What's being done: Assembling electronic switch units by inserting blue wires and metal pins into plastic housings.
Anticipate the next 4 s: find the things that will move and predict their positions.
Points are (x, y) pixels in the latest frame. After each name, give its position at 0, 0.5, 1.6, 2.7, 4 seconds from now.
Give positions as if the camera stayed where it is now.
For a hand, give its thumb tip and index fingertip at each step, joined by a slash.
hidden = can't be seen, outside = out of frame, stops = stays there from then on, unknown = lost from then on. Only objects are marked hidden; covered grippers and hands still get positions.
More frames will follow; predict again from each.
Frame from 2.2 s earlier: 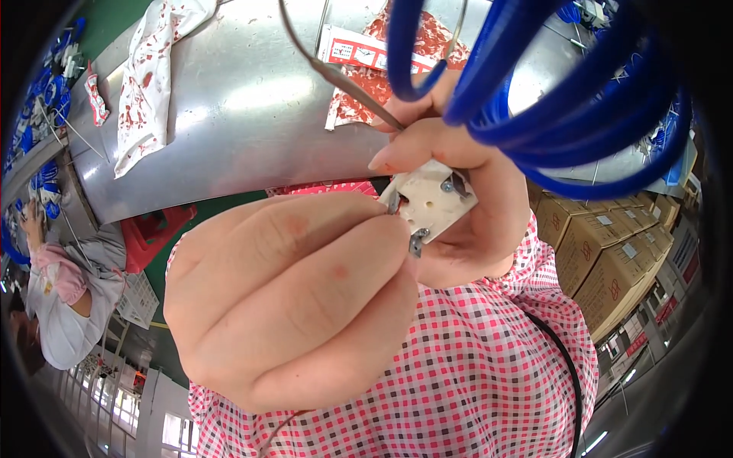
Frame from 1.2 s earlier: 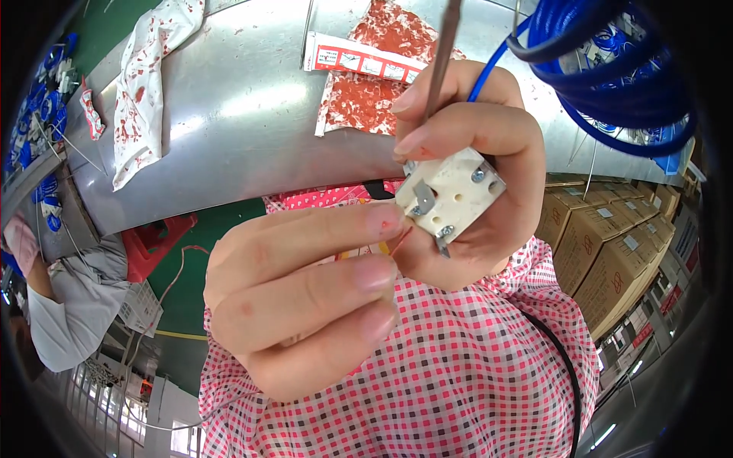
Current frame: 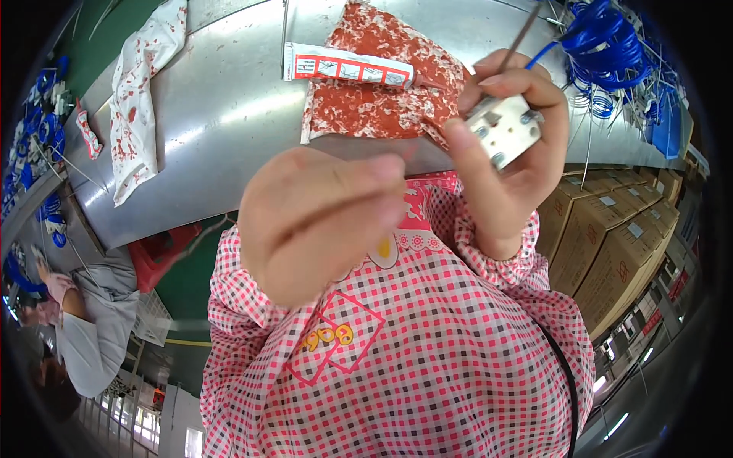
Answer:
white switch unit with blue coiled wire and metal probe: (504, 129) (491, 165) (478, 163) (472, 164) (469, 162)
thin bent metal wire: (195, 243) (210, 405) (175, 354) (130, 328) (133, 363)
left hand: (375, 185)/(393, 189) (446, 245)/(429, 263) (449, 225)/(426, 225) (421, 242)/(403, 242) (389, 251)/(400, 231)
right hand: (453, 125)/(495, 77) (410, 221)/(485, 93) (395, 203)/(461, 92) (377, 199)/(451, 99) (382, 180)/(448, 101)

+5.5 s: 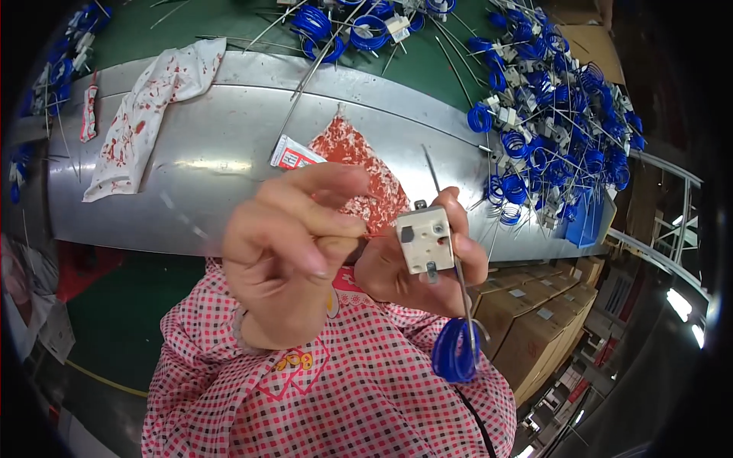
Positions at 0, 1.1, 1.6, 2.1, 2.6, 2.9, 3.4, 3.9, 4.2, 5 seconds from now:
white switch unit with blue coiled wire and metal probe: (426, 240) (458, 249) (454, 234) (431, 243) (415, 256) (407, 281) (389, 311) (394, 317) (396, 315) (421, 283)
thin bent metal wire: (189, 223) (231, 323) (206, 322) (200, 316) (160, 341) (204, 375) (172, 368) (137, 369) (154, 371) (200, 358)
left hand: (347, 233)/(311, 255) (416, 300)/(390, 319) (440, 290)/(416, 299) (424, 297)/(376, 311) (332, 370)/(308, 394) (345, 392)/(307, 394) (285, 431)/(279, 427) (248, 450)/(251, 446) (273, 437)/(270, 432) (377, 342)/(367, 351)
right hand: (382, 230)/(442, 269) (454, 309)/(505, 306) (433, 270)/(465, 246) (435, 278)/(464, 248) (458, 250)/(412, 222) (411, 211)/(364, 258) (384, 256)/(338, 314) (396, 276)/(336, 318) (398, 272)/(339, 318) (470, 250)/(407, 233)

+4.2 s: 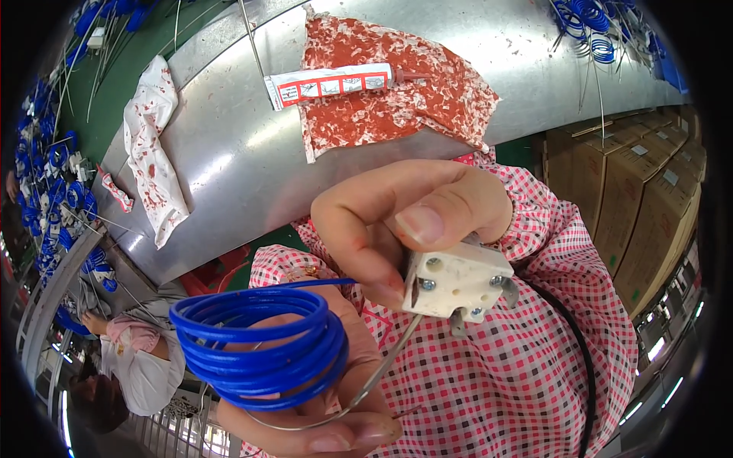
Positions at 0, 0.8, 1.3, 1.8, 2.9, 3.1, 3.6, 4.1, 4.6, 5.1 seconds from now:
white switch unit with blue coiled wire and metal probe: (455, 282) (495, 207) (500, 207) (499, 212) (484, 216) (459, 205) (481, 225) (472, 221) (471, 220) (476, 217)
thin bent metal wire: (202, 398) (191, 403) (196, 421) (174, 389) (178, 377) (187, 361) (143, 379) (204, 348) (161, 320) (164, 340)
left hand: (331, 435)/(327, 431) (441, 320)/(402, 358) (443, 302)/(425, 343) (447, 281)/(439, 300) (449, 294)/(448, 281) (448, 300)/(443, 276) (441, 323)/(429, 294) (450, 298)/(438, 298) (439, 301)/(431, 290) (437, 288)/(433, 295)
right hand: (415, 225)/(386, 289) (565, 122)/(442, 125) (588, 154)/(480, 111) (577, 185)/(482, 123) (564, 204)/(475, 144) (540, 234)/(470, 160) (549, 223)/(465, 153) (542, 246)/(474, 166) (522, 215)/(455, 143) (572, 222)/(476, 136)

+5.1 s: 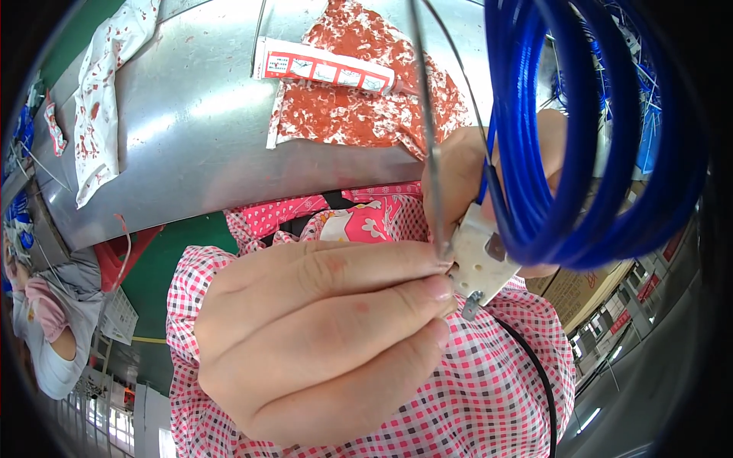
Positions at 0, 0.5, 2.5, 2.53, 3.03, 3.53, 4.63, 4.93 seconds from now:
white switch unit with blue coiled wire and metal probe: (481, 254) (456, 257) (470, 181) (478, 174) hidden hidden (612, 115) (508, 168)
thin bent metal wire: (86, 355) (65, 313) (219, 267) (234, 266) outside hidden (172, 110) (189, 103)
left hand: (404, 313)/(417, 324) (408, 293)/(405, 294) (416, 224)/(417, 231) (424, 228)/(426, 234) unknown
right hand: (572, 275)/(493, 176) (497, 261)/(471, 170) (511, 92)/(426, 112) (514, 87)/(430, 108) unknown

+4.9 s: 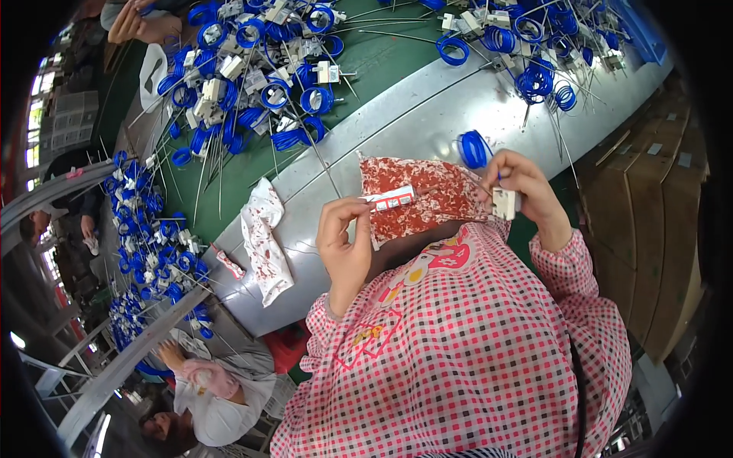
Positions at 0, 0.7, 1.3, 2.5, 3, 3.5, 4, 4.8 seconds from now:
white switch unit with blue coiled wire and metal probe: (504, 200) (467, 154) (449, 120) (446, 122) (429, 123) (343, 213) (359, 218) (351, 230)
thin bent metal wire: (326, 243) (261, 269) (290, 283) (287, 219) (260, 263) (206, 367) (338, 263) (358, 260)
white cloth with red stains: (263, 240) (263, 240) (258, 259) (271, 229) (280, 235) stops
left hand: (363, 212)/(363, 207) (273, 235)/(270, 229) (283, 223)/(276, 220) (301, 232)/(285, 220) (282, 241)/(272, 227) (319, 310)/(295, 317) (343, 280)/(316, 283) (367, 301)/(333, 306)
right hand: (505, 179)/(496, 175) (461, 129)/(450, 126) (435, 96)/(423, 89) (439, 95)/(424, 91) (423, 88)/(412, 91) (364, 134)/(318, 155) (397, 158)/(338, 160) (386, 190)/(336, 177)

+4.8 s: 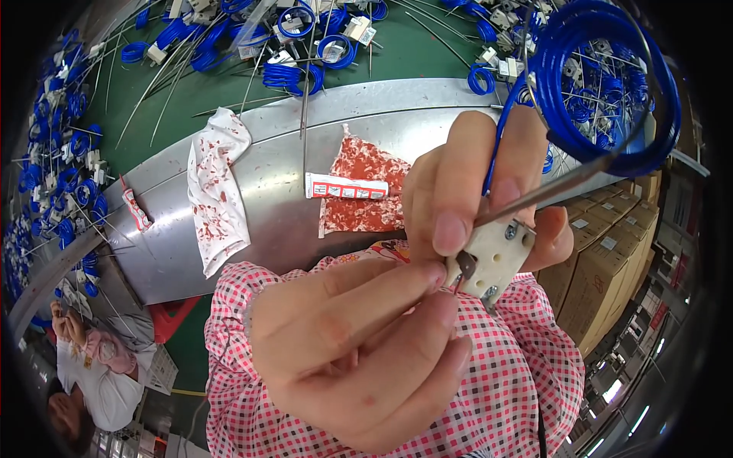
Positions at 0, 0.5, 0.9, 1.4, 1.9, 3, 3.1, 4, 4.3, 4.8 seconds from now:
white switch unit with blue coiled wire and metal probe: (493, 254) (485, 258) (480, 268) (472, 242) (473, 224) (463, 244) (461, 245) (464, 241) (465, 232) (463, 219)
thin bent metal wire: (456, 284) (454, 283) (158, 379) (192, 369) (189, 372) (172, 394) (171, 395) (204, 442) (229, 408) (273, 321)
left hand: (439, 330)/(436, 344) (442, 333)/(450, 343) (431, 334)/(440, 341) (414, 316)/(419, 311) (426, 282)/(421, 283) (414, 290)/(374, 313) (407, 288)/(374, 314) (416, 288)/(402, 300) (415, 255)/(415, 281) (400, 229)/(401, 253)
right hand: (567, 235)/(511, 188) (572, 235)/(508, 193) (557, 245)/(497, 204) (535, 215)/(486, 180) (540, 192)/(487, 168) (538, 217)/(480, 182) (540, 220)/(483, 187) (539, 226)/(488, 177) (532, 221)/(490, 170) (529, 214)/(487, 164)

